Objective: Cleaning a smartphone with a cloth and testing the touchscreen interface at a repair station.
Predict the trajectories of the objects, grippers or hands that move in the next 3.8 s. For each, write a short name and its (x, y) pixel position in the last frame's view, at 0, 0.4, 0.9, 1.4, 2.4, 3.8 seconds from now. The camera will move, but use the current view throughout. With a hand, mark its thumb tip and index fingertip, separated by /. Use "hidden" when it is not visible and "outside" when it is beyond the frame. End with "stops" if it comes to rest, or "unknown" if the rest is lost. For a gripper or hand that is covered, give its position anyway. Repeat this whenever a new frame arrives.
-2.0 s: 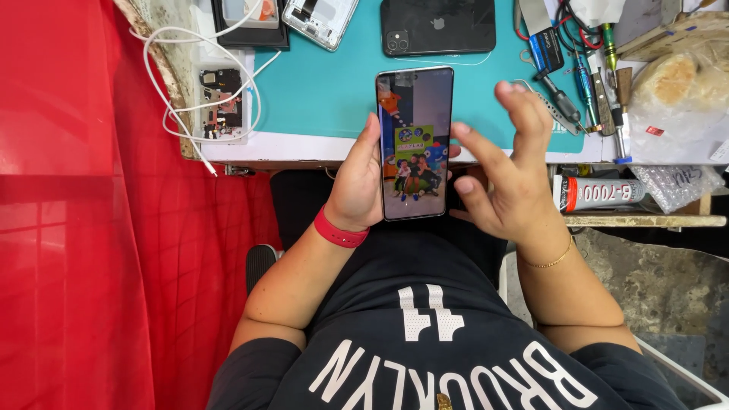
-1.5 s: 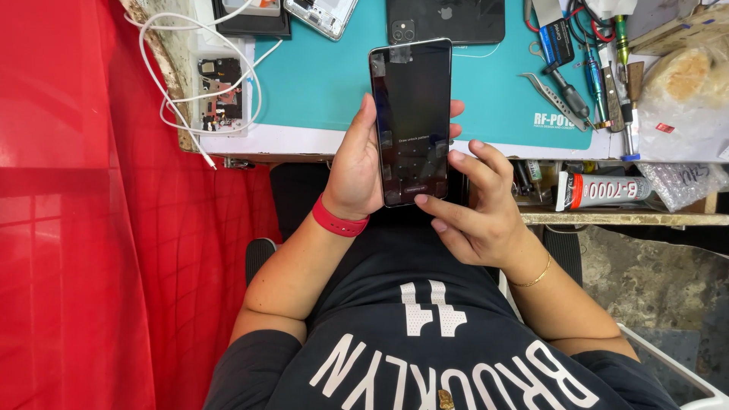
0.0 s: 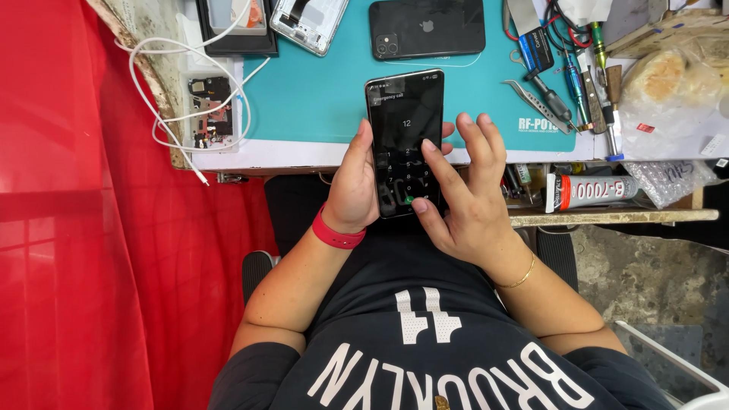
silver Samsung smartphone: (407, 143) (405, 134) (403, 126) (389, 127) (375, 167) (428, 145)
left hand: (366, 122)/(432, 113) (363, 109)/(429, 102) (361, 100)/(428, 92) (348, 103)/(414, 92) (383, 133)/(401, 163) (375, 137)/(445, 166)
right hand: (419, 201)/(428, 147) (420, 209)/(414, 173) (435, 209)/(421, 180) (438, 212)/(418, 198) (437, 228)/(429, 210) (499, 112)/(492, 102)

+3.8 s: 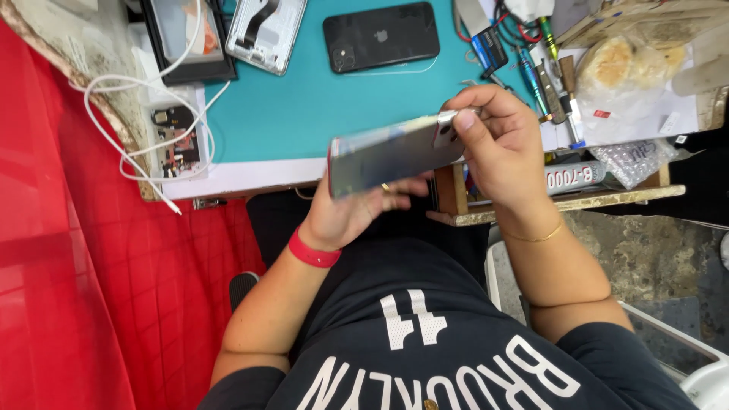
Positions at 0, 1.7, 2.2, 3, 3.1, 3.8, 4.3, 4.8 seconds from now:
silver Samsung smartphone: (395, 153) (285, 114) (283, 112) (308, 111) (307, 111) (303, 121) (327, 135) (386, 161)
small thin pry blade: hidden hidden hidden hidden hidden (382, 160) (412, 163) (441, 167)
left hand: (342, 149)/(414, 171) (336, 144)/(276, 102) (334, 134)/(273, 94) (360, 133)/(296, 91) (359, 132)/(297, 94) (359, 154)/(294, 107) (374, 172)/(318, 120) (411, 196)/(364, 157)

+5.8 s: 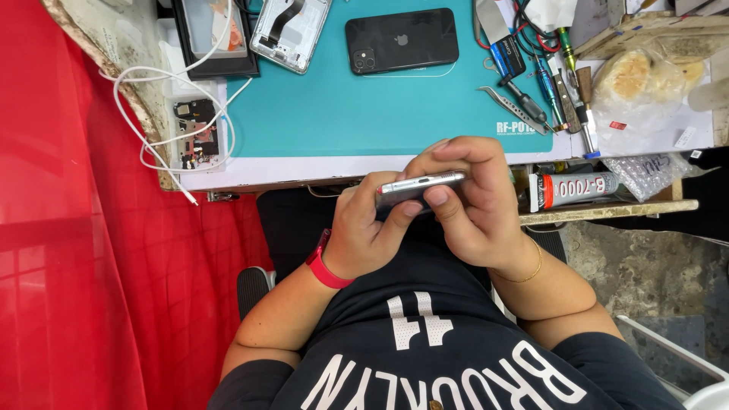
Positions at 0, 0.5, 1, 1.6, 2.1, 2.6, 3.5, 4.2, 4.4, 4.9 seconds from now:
silver Samsung smartphone: (419, 189) (395, 200) (382, 204) (428, 195) (417, 207) (404, 223) (406, 223) (404, 228) (412, 231) (416, 227)
small white cloth: (550, 14) (550, 14) (520, 15) (452, 135) (459, 162) (444, 190) (448, 189) (449, 192) (459, 195) (460, 191)
clear squeeze bottle with needle tip: (709, 95) (709, 95) (709, 95) (709, 95) (709, 95) (687, 102) (611, 128) outside outside outside
left hand: (414, 202)/(406, 190) (391, 193)/(380, 198) (377, 189)/(381, 171) (432, 171)/(444, 159) (419, 190)/(433, 168) (404, 217)/(420, 191) (407, 216)/(423, 191) (405, 218)/(417, 194) (412, 219)/(424, 199) (416, 219)/(429, 195)
right hand: (432, 186)/(438, 153) (579, 68)/(572, 57) (525, 33)/(528, 43) (465, 134)/(463, 144) (713, 92)/outside (715, 73)/outside (570, 128)/(542, 128) (720, 114)/outside (706, 108)/outside (704, 114)/(724, 109)

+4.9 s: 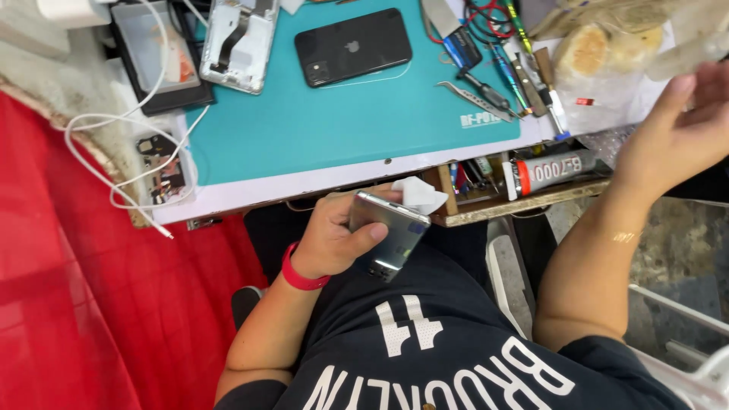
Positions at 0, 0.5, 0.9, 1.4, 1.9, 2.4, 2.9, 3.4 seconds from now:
silver Samsung smartphone: (387, 233) (390, 200) (384, 193) (380, 197) (381, 202) (386, 206) (389, 214) (395, 211)
small white cloth: (420, 195) (450, 169) (385, 196) (389, 200) (382, 207) (386, 202) (394, 210) (396, 215)
left hand: (385, 226)/(397, 200) (390, 211)/(394, 187) (380, 199)/(380, 178) (380, 204)/(378, 182) (381, 204)/(376, 184) (382, 206)/(379, 187) (383, 217)/(384, 194) (383, 210)/(386, 193)
right hand: (666, 81)/(685, 73) (456, 164)/(457, 153) (395, 201)/(382, 196) (396, 191)/(385, 193) (393, 200)/(378, 206) (403, 199)/(386, 205) (409, 197)/(391, 202) (416, 200)/(393, 207)

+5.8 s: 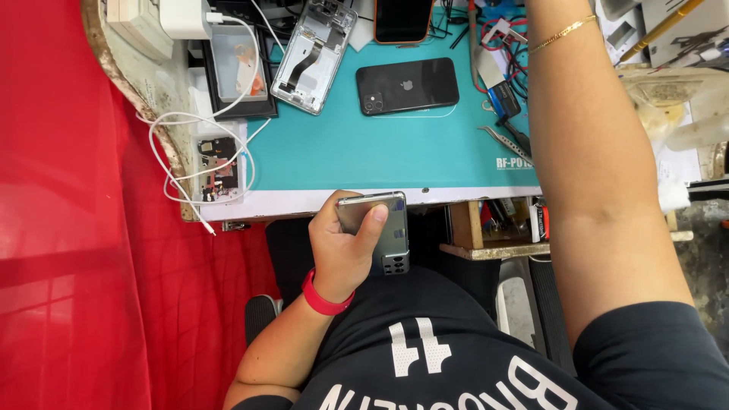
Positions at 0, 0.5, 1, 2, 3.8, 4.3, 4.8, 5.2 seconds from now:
silver Samsung smartphone: (378, 231) (377, 231) (376, 232) (394, 235) (394, 240) (382, 240) (383, 240) (396, 245)
left hand: (383, 202)/(376, 212) (379, 201)/(372, 211) (381, 199)/(374, 206) (407, 205)/(405, 203) (379, 196)/(381, 193) (369, 193)/(375, 187) (377, 204)/(381, 193) (401, 214)/(404, 211)

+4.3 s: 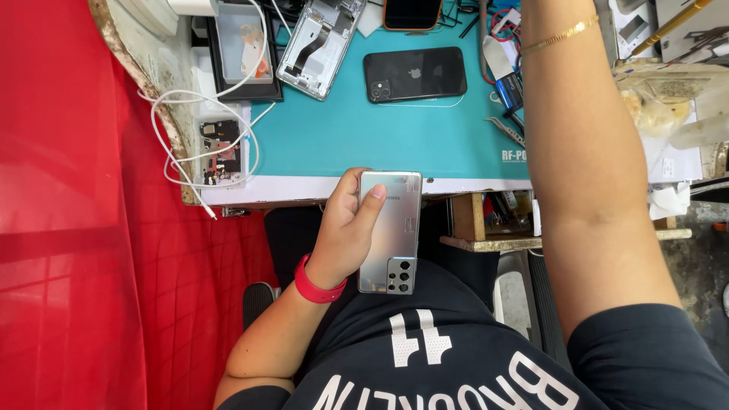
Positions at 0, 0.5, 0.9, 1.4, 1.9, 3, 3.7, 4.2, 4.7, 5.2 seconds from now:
silver Samsung smartphone: (390, 231) (391, 231) (404, 236) (408, 239) (424, 234) (443, 273) (448, 262) (551, 179) (710, 160) outside
left hand: (378, 182)/(384, 177) (386, 195)/(390, 183) (411, 204)/(413, 202) (417, 210)/(415, 210) (423, 214)/(424, 202) (446, 271)/(444, 236) (477, 317)/(481, 324) (439, 253)/(460, 243) (362, 163)/(347, 135) (362, 164)/(344, 136)

